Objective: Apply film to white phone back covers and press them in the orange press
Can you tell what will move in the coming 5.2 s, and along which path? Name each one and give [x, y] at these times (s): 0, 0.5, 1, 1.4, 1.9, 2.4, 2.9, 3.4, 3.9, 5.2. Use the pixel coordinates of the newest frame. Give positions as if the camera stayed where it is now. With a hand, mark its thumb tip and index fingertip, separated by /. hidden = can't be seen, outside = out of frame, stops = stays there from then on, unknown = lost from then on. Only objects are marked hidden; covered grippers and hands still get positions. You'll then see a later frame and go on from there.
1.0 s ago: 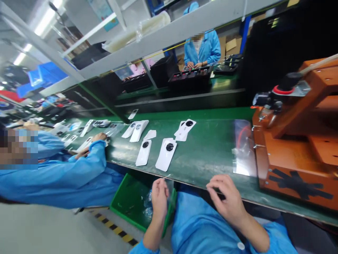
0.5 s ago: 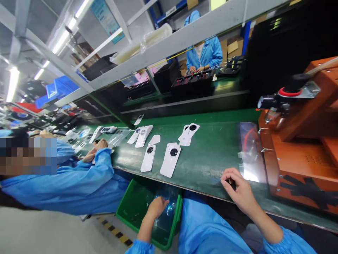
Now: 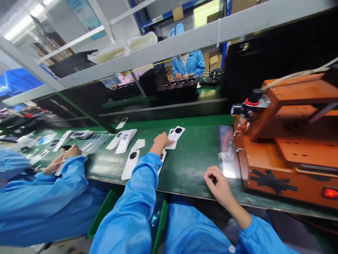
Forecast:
white phone back cover: [175, 137] [186, 157] [208, 190] stops
left hand: [173, 138]/[169, 136] [181, 163]/[180, 151] [212, 218]/[198, 187] [200, 207]/[199, 196] [189, 180]/[189, 183] [191, 182]/[191, 186] [188, 183]/[188, 183] [189, 183]/[189, 185] [189, 183]/[189, 184] [207, 213]/[203, 191]
right hand: [206, 176]/[206, 180] [212, 173]/[213, 179] [211, 163]/[214, 169] [211, 165]/[214, 171] [203, 176]/[201, 178] [198, 183]/[197, 186] [199, 184]/[198, 186] [199, 183]/[201, 187] [201, 182]/[203, 187] [209, 174]/[210, 178]

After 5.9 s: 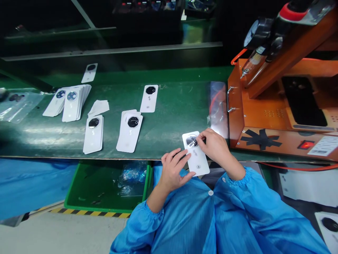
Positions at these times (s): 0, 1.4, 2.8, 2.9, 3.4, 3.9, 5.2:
white phone back cover: [195, 154] [317, 180] [199, 160] [199, 160] [200, 160] [199, 159] [192, 144]
left hand: [194, 173]/[191, 155] [325, 128]/[313, 126] [193, 144]/[194, 142] [192, 142]/[193, 142] [193, 143]/[194, 145] [192, 142]/[193, 140] [154, 160]/[154, 163]
right hand: [199, 138]/[199, 142] outside [213, 180]/[205, 173] [213, 179]/[206, 173] [214, 180]/[205, 173] [212, 179]/[203, 171] [202, 164]/[194, 157]

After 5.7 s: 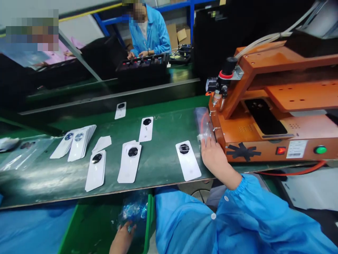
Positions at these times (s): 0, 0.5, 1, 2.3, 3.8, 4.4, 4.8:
white phone back cover: [188, 160] [182, 161] [164, 158] [164, 158] [175, 163] stops
clear film piece: [204, 140] [201, 151] [195, 148] [186, 149] hidden hidden hidden
left hand: [132, 222]/[132, 223] [187, 182]/[185, 166] [184, 170]/[189, 161] [186, 162]/[187, 162] [183, 182]/[173, 168] stops
right hand: [206, 149]/[203, 140] [197, 168]/[197, 156] [210, 173]/[203, 160] [190, 164]/[190, 164] [170, 148]/[175, 152] stops

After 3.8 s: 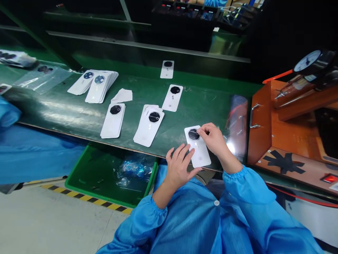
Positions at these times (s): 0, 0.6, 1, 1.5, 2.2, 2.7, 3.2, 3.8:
white phone back cover: [198, 146] [198, 146] [198, 146] [201, 149] outside [336, 150] [332, 149] [329, 152]
white phone back cover: hidden [327, 134] [327, 134] [327, 134] [325, 147] [268, 193] [261, 208] [276, 195]
left hand: [201, 168]/[194, 151] [201, 167]/[194, 151] [200, 168]/[194, 151] [197, 167]/[201, 157] [333, 141]/[317, 126] [269, 192]/[258, 184] [259, 205]/[251, 206] [263, 193]/[259, 196]
right hand: [199, 130]/[201, 136] [200, 129]/[200, 133] [200, 129]/[199, 133] [208, 169]/[204, 155] outside outside/[334, 152] outside/[331, 154] outside

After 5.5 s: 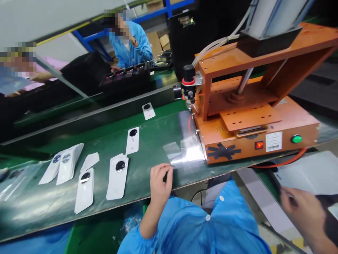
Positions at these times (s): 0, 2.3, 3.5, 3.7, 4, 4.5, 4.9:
white phone back cover: [148, 111] [152, 100] [154, 180] stops
left hand: [170, 172]/[173, 170] [157, 105]/[153, 105] [178, 199]/[167, 182] [179, 199]/[167, 182] [179, 198]/[167, 183] [180, 198]/[169, 183] [171, 204]/[164, 185]

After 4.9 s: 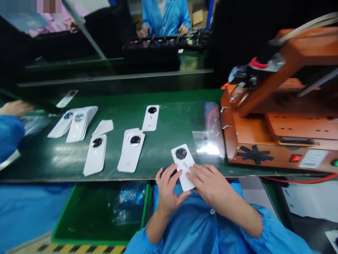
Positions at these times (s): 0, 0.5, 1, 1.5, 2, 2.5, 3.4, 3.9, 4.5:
white phone back cover: hidden hidden hidden hidden hidden hidden [319, 129] [313, 124] [262, 197]
white phone back cover: [185, 167] [217, 179] outside outside outside outside outside [329, 152] [293, 128]
right hand: [195, 185]/[185, 177] [230, 203]/[225, 194] outside outside outside outside outside [332, 172]/[336, 163] [302, 135]/[289, 129]

